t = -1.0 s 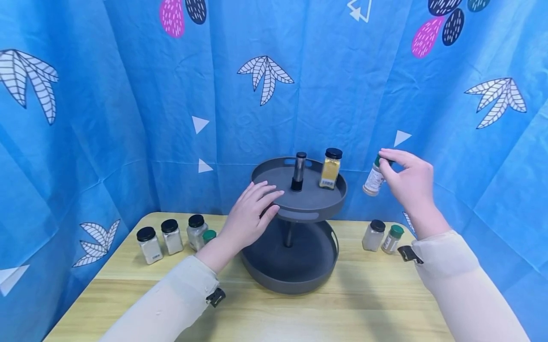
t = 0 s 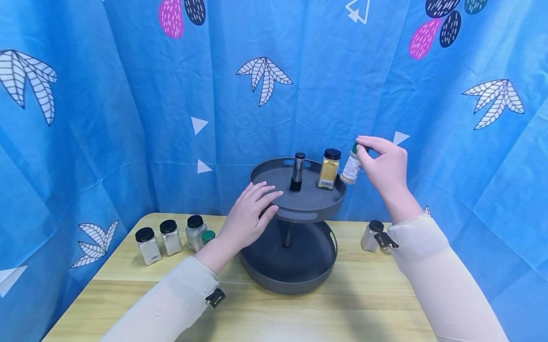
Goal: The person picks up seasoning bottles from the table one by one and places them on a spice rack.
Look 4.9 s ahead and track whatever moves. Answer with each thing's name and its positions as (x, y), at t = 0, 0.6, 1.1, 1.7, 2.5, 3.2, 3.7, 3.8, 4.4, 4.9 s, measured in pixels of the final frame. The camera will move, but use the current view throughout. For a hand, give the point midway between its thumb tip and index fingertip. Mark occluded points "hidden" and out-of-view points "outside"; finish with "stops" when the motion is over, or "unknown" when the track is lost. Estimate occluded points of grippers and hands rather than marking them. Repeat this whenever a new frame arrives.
green-capped spice bottle with white label: (353, 164) (340, 163) (330, 161) (319, 168) (311, 175) stops
right hand: (355, 139) (340, 138) (328, 139) (316, 147) (306, 153) (305, 156) stops

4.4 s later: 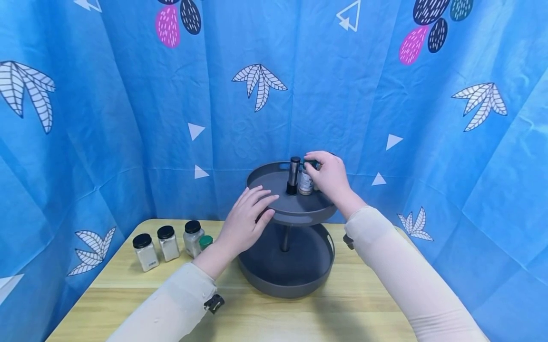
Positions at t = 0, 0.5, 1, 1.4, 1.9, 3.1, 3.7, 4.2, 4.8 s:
right hand: (301, 160) (304, 161) (311, 164) (316, 168) (323, 173) (339, 190) (349, 199) (358, 206) (366, 213)

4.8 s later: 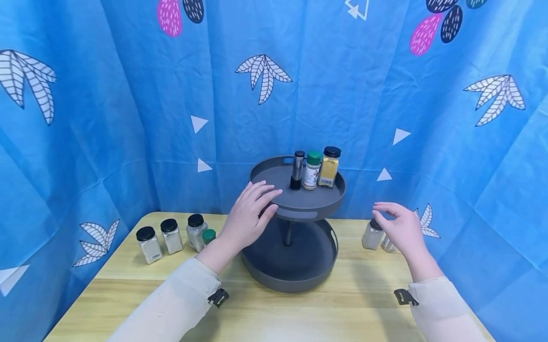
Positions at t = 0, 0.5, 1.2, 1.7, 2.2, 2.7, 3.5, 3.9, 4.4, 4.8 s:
right hand: (372, 210) (374, 215) (375, 219) (375, 220) (376, 222) (373, 223) stops

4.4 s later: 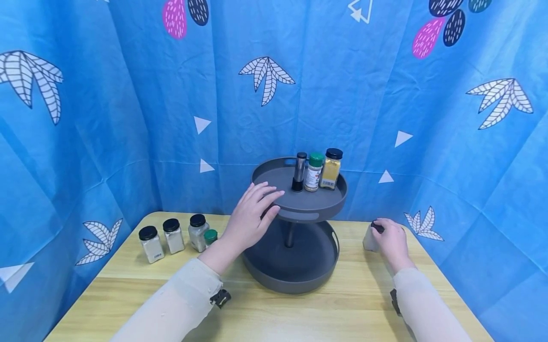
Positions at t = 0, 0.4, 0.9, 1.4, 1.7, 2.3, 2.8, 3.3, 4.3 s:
square black-lidded jar of gray powder: (372, 238) (371, 238) (372, 240) (375, 239) (376, 236) (378, 229) (380, 223) (382, 216) (382, 204)
right hand: (372, 225) (372, 226) (372, 226) (375, 225) (376, 222) (380, 214) (383, 208) (384, 200) (383, 187)

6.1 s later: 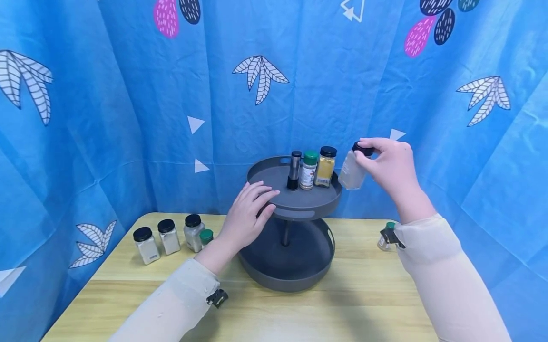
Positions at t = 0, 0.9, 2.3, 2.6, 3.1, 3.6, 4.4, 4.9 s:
square black-lidded jar of gray powder: (355, 167) (338, 167) (330, 179) stops
right hand: (355, 147) (337, 147) (326, 160) (326, 161) (327, 161) (327, 161) (338, 163) (344, 170)

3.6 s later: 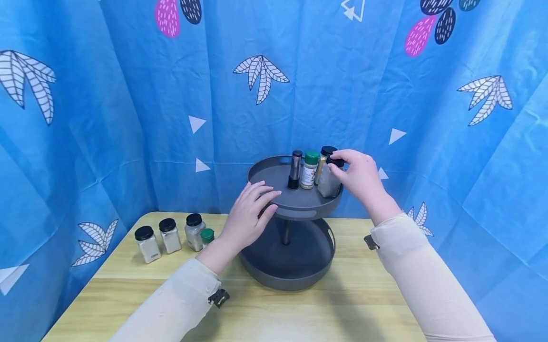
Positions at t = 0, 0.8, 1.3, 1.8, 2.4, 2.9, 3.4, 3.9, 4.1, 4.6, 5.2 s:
right hand: (327, 161) (338, 163) (344, 169) (350, 177) (356, 187) (363, 198) (368, 205) (371, 211) (373, 214) (378, 220) (381, 223)

